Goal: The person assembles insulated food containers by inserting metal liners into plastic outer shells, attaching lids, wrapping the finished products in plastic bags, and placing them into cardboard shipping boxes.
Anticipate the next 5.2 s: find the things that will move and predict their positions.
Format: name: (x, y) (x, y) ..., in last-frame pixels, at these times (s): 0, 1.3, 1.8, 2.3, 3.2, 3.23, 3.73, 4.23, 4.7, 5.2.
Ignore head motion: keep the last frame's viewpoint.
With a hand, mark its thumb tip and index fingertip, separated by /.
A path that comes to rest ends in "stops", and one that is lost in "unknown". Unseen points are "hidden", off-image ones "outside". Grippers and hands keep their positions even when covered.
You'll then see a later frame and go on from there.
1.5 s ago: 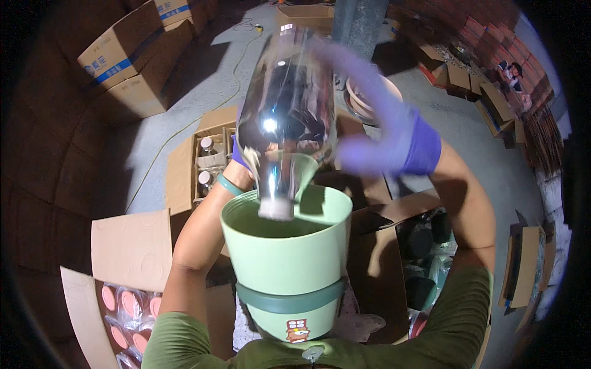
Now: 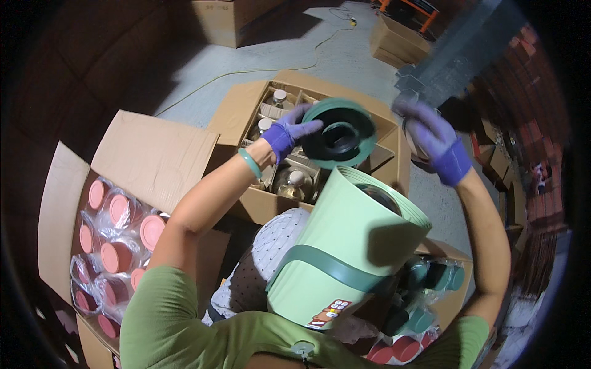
light green thermos shell: (340, 254) (345, 259) (350, 258) (361, 254) (347, 253) (346, 250) (361, 241) (321, 265) (317, 255) (335, 250)
dark green screw-on base cap: (337, 134) (388, 193) (395, 196) (396, 191) (384, 192) (388, 191) (414, 168) (374, 204) (355, 201) (379, 194)
clear plastic bag: (356, 330) (356, 330) (356, 330) (356, 330) hidden hidden hidden hidden (358, 334) (404, 134)
left hand: (318, 125)/(319, 110) (343, 152)/(359, 141) (340, 159)/(377, 142) (370, 154)/(375, 127) (373, 167)/(389, 152) (376, 164)/(392, 155) (401, 149)/(414, 148) (352, 168)/(377, 170) (313, 153)/(350, 168) (352, 152)/(376, 170)
right hand: (408, 124)/(398, 107) (421, 202)/(418, 169) (417, 188)/(394, 167) (424, 191)/(417, 155) (402, 191)/(385, 182) (403, 192)/(386, 181) (426, 187)/(411, 173) (420, 192)/(422, 181) (337, 329)/(338, 312) (465, 114)/(464, 113)

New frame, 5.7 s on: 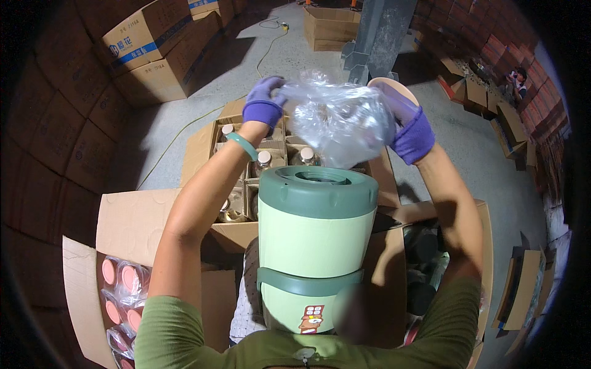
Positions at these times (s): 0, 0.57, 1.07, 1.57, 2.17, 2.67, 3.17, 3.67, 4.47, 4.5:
light green thermos shell: (312, 256) (312, 256) (312, 256) (312, 256) (312, 256) (308, 256) (287, 269) (427, 288) (480, 275) (479, 275)
dark green screw-on base cap: (318, 189) (318, 189) (318, 189) (318, 189) (318, 189) (311, 185) (298, 178) hidden hidden hidden
clear plastic bag: (340, 120) (313, 191) (312, 133) (296, 155) (305, 198) (310, 229) (298, 254) (496, 340) (461, 284) (460, 283)
left hand: (287, 94)/(280, 75) (242, 197)/(243, 180) (239, 143)/(239, 137) (238, 193)/(248, 180) (230, 300)/(244, 269) (261, 326)/(260, 318) (271, 351)/(249, 319) (357, 345)/(354, 198) (493, 272)/(493, 267) (492, 273)/(493, 269)
right hand: (368, 110)/(361, 95) (399, 216)/(397, 206) (387, 145)/(383, 130) (359, 174)/(364, 166) (388, 277)/(388, 263) (351, 310)/(358, 306) (326, 321)/(328, 315) (533, 232)/(526, 237) (487, 278)/(482, 278) (482, 279)/(478, 280)

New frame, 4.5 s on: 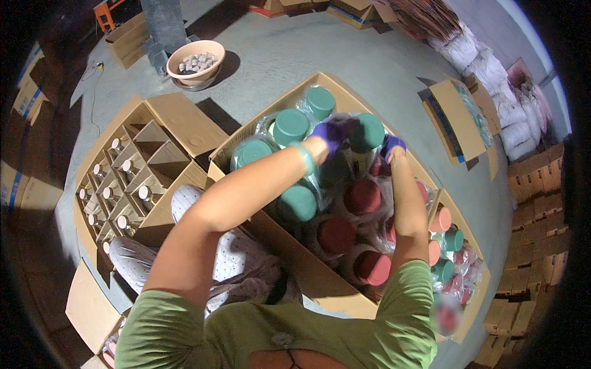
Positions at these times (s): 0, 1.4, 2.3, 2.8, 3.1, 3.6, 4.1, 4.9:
light green thermos shell: (364, 137) (351, 139) stops
light green thermos shell: (319, 103) (319, 42) (155, 212) (152, 235) (152, 246) (154, 249) (151, 242) (147, 247)
clear plastic bag: (307, 104) (312, 70) (150, 265) (103, 185) (75, 195) (194, 270) (171, 265) (126, 252)
dark green screw-on base cap: hidden hidden hidden (81, 201) (74, 227) (91, 210) (100, 204) (90, 208)
left hand: (356, 126)/(359, 121) (135, 202)/(115, 153) (129, 278)/(134, 266) (81, 192)/(89, 187) (59, 202)/(68, 192) (77, 223)/(87, 214) (77, 218)/(76, 203) (74, 230)/(61, 211)
right hand: (384, 137)/(383, 141) (349, 65)/(362, 54) (123, 293)/(61, 168) (219, 304)/(203, 314) (76, 185)/(70, 158) (203, 272)/(201, 269) (96, 194)/(95, 190) (90, 187)/(88, 177)

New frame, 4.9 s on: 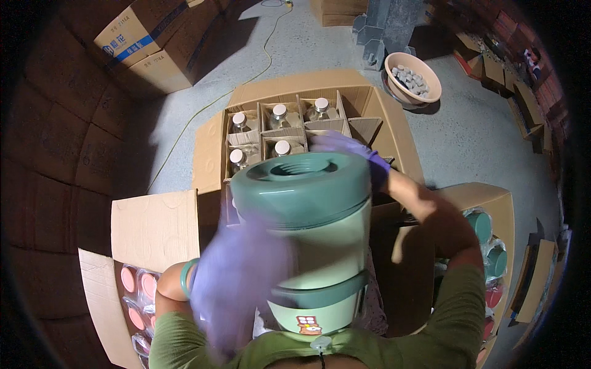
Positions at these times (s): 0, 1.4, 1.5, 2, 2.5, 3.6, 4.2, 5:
light green thermos shell: (309, 251) (330, 245) (330, 245) (330, 245) (330, 245) (330, 245) (332, 262) (329, 272)
dark green screw-on base cap: (301, 186) (292, 164) (292, 164) (292, 164) (292, 164) (254, 102) (329, 196) (343, 208)
silver thermos liner: (320, 111) (318, 114) (321, 112) (324, 98) (343, 171) (319, 215) hidden hidden
left hand: (255, 198)/(243, 153) (276, 138)/(263, 126) (283, 130)/(277, 121) (260, 86)/(310, 79) (269, 180)/(317, 131) (230, 132)/(217, 93) (255, 185)/(286, 163) (303, 237)/(325, 185)
right hand: (323, 163)/(311, 138) (316, 115)/(323, 88) (320, 113)/(327, 85) (350, 88)/(344, 4) (390, 226)/(356, 86) (343, 226)/(343, 196) (400, 184)/(355, 165) (380, 171)/(348, 164)

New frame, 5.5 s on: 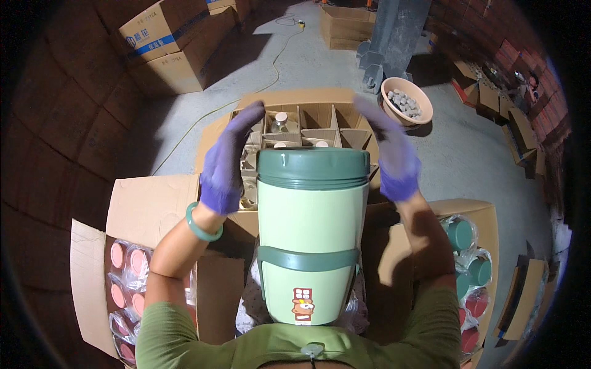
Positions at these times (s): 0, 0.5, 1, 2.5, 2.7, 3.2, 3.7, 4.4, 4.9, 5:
light green thermos shell: (310, 244) (308, 243) (307, 244) (316, 258) (301, 254) (290, 244) (324, 242) (324, 242) (329, 245) (328, 240)
clear plastic bag: (355, 314) (355, 314) (355, 314) (355, 314) (355, 314) (362, 201) (332, 92) (314, 142) (295, 216) (301, 213)
dark green screw-on base cap: (313, 166) (312, 167) (314, 172) (328, 188) (308, 183) (280, 176) (331, 173) (331, 173) (333, 177) (336, 170)
left hand: (243, 139)/(262, 123) (264, 142)/(282, 127) (270, 132)/(298, 129) (289, 181)/(283, 174) (242, 152)/(263, 170) (222, 152)/(236, 172) (309, 97)/(293, 64) (263, 157)/(266, 139) (272, 298)/(274, 285) (274, 298)/(276, 287)
right hand: (354, 158)/(337, 137) (355, 154)/(328, 126) (359, 160)/(324, 132) (320, 191)/(317, 179) (317, 170)/(308, 155) (367, 195)/(365, 199) (331, 72)/(326, 65) (375, 168)/(372, 160) (367, 289)/(359, 285) (360, 296)/(351, 292)

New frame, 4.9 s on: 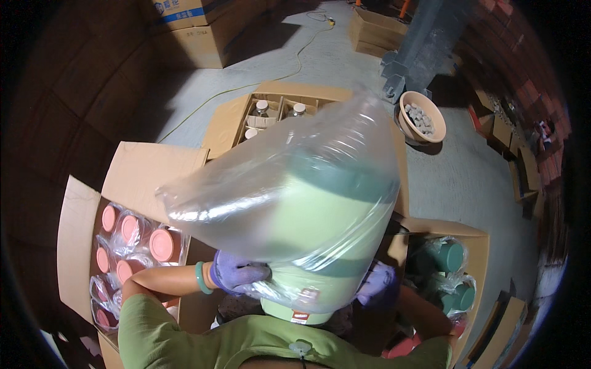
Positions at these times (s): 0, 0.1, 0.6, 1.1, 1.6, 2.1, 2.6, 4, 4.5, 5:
light green thermos shell: (328, 242) (327, 237) (297, 245) (278, 310) (286, 213) (340, 173) (334, 180) (157, 284) (157, 284) hidden
clear plastic bag: (300, 208) (306, 205) (300, 223) outside (256, 251) (319, 186) (323, 193) hidden (145, 347) hidden
dark green screw-on base cap: (344, 175) (347, 169) (328, 156) hidden hidden hidden hidden hidden hidden hidden
white thermos with pink cap: hidden hidden (158, 299) (158, 299) (158, 299) (182, 282) (176, 282) (160, 228) (336, 209) (310, 246)
clear plastic bag: hidden hidden hidden hidden hidden (197, 288) (184, 305) (177, 274) (301, 248) (327, 133)
left hand: (264, 285)/(269, 273) (265, 286)/(269, 275) (266, 326)/(245, 272) outside (230, 237)/(255, 67) (163, 299)/(163, 293) (154, 300)/(149, 282) (143, 273)/(131, 236) (286, 271)/(276, 252) (277, 133)/(308, 141)
right hand: (356, 292)/(349, 287) (348, 298)/(339, 293) (312, 316)/(314, 315) (404, 174)/(377, 76) (351, 218)/(388, 182) (333, 181)/(349, 157) (326, 184)/(336, 164) unknown

